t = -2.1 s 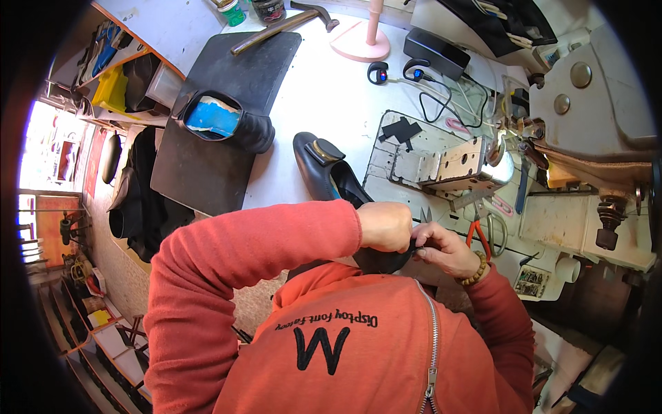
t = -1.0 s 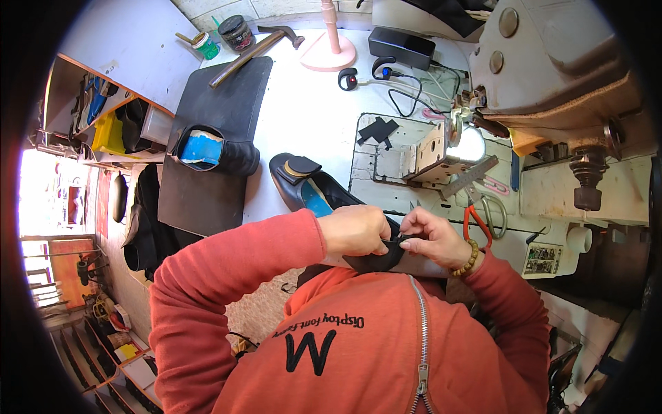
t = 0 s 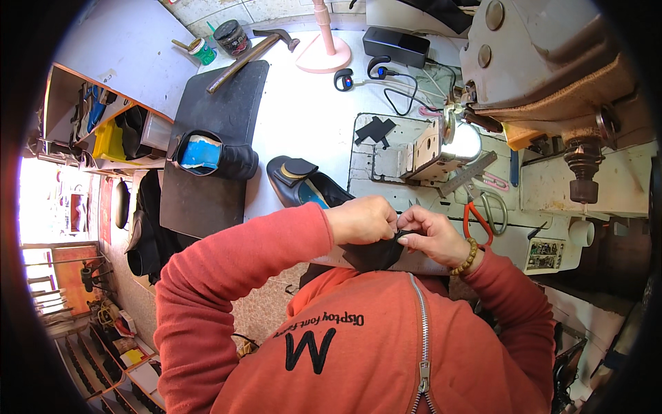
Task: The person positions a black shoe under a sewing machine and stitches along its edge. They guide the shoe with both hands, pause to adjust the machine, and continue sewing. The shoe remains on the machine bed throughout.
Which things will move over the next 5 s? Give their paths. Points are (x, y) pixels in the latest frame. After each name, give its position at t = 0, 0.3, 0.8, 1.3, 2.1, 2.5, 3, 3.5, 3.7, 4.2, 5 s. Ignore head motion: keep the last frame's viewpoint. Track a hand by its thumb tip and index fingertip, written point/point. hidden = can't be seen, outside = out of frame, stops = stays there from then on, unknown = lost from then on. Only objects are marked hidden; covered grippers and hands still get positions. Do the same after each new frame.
black leather shoe with buckle: (329, 202) (326, 205) (329, 204) (333, 194) (331, 185) stops
left hand: (390, 236)/(383, 236) (393, 246)/(383, 237) (397, 246)/(387, 232) (373, 253)/(370, 246) (357, 255)/(356, 245) (356, 255)/(357, 245) (358, 257)/(355, 249) (359, 254)/(357, 248) (359, 253)/(359, 247) (365, 252)/(360, 249) (369, 250)/(360, 249)
right hand: (400, 240)/(399, 228) (400, 240)/(399, 230) (401, 242)/(395, 236) (391, 249)/(385, 245) (374, 252)/(370, 248) (383, 244)/(376, 248) (382, 246)/(375, 249) (388, 247)/(382, 247) (390, 250)/(381, 250) (383, 254)/(380, 248) (381, 252)/(375, 248)

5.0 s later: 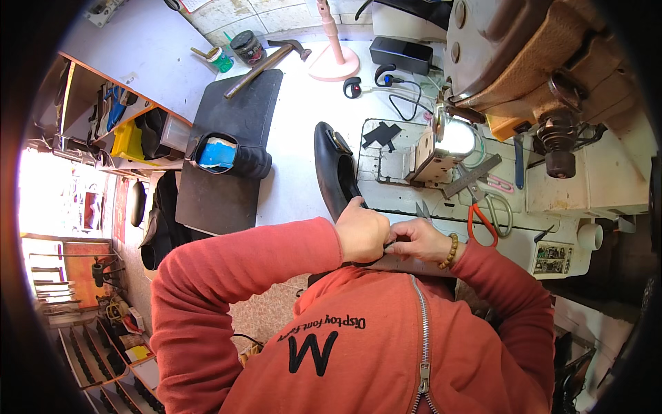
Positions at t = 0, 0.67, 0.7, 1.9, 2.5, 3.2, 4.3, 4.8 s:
black leather shoe with buckle: (341, 186) (343, 191) (342, 190) (405, 142) (420, 148) (422, 150) (431, 137) (433, 134)
left hand: (375, 249)/(366, 248) (313, 210)/(317, 199) (313, 208)/(325, 202) (405, 116)/(385, 106) (415, 140)/(410, 105) (409, 136)/(396, 114) (415, 111)/(408, 91) (419, 129)/(403, 88)
right hand: (386, 251)/(381, 248) (383, 241)/(382, 239) (382, 240)/(381, 238) (436, 175)/(431, 180) (441, 165)/(434, 178) (446, 168)/(453, 174) (443, 151)/(443, 173) (442, 152)/(448, 177)

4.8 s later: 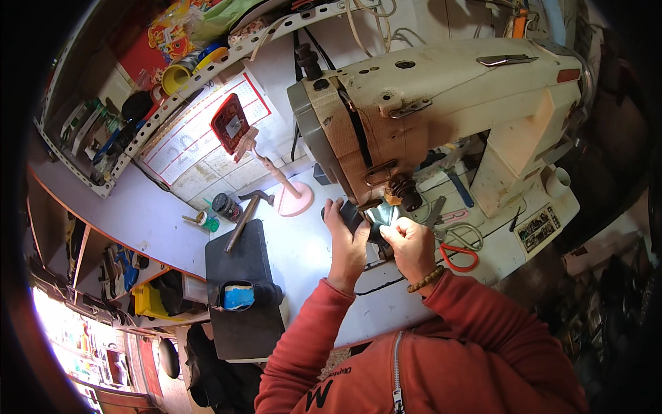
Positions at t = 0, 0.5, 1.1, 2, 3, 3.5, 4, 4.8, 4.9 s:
black leather shoe with buckle: (372, 219) (373, 219) (369, 217) (372, 231) (373, 227) (372, 222) (373, 217) (403, 214) (400, 216)
left hand: (363, 221)/(341, 200) (363, 219)/(341, 194) (367, 224)/(334, 205) (369, 230)/(336, 209) (364, 234)/(341, 211) (356, 237)/(337, 217) (356, 237)/(340, 218) (362, 230)/(348, 203) (362, 231)/(349, 202)
right hand: (382, 228)/(396, 240) (379, 226)/(394, 237) (377, 227)/(390, 231) (384, 198)/(377, 191) (403, 166)/(396, 158) (394, 181)/(375, 172) (392, 199)/(383, 176) (431, 209)/(429, 189) (428, 206)/(423, 182)

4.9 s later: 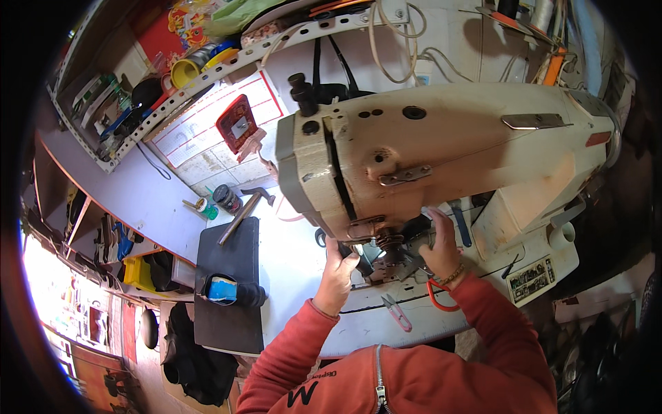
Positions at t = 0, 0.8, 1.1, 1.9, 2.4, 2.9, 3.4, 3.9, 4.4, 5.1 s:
black leather shoe with buckle: (393, 246) (374, 256) (371, 257) (376, 251) (379, 253) (376, 251) (391, 242) (385, 246) (372, 257) (376, 255)
left hand: (352, 255)/(344, 223) (351, 253)/(344, 222) (350, 250)/(347, 232) (343, 244)/(349, 234) (348, 242)/(353, 232) (374, 275)/(359, 267) (366, 277)/(361, 275) (364, 278)/(365, 272) (363, 280)/(362, 275) (368, 276)/(371, 267)
right hand: (424, 239)/(424, 216) (388, 251)/(387, 244) (389, 256)/(389, 253) (378, 273)/(383, 268) (378, 274)/(381, 268) (385, 263)/(380, 253) (379, 262)/(381, 254) (384, 270)/(382, 262) (383, 276)/(381, 268) (386, 273)/(386, 266)

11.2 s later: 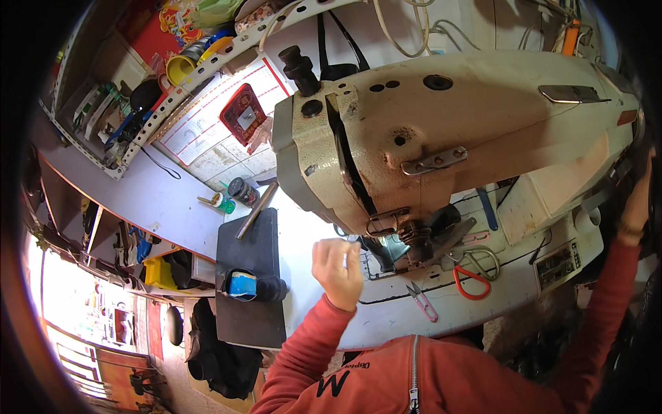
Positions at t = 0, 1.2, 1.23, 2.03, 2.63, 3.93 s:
black leather shoe with buckle: (403, 240) (413, 219) (412, 219) (407, 222) (409, 225) (407, 232)
left hand: (355, 244)/(353, 246) (374, 268)/(374, 270) (374, 268)/(374, 270) (380, 267)/(371, 265) (372, 269)/(369, 269) (384, 269)/(388, 264)
right hand: (648, 164)/(650, 158) (405, 253)/(405, 247) (404, 253)/(405, 247) (401, 250)/(403, 246) (397, 271)/(400, 264) (394, 265)/(393, 267)

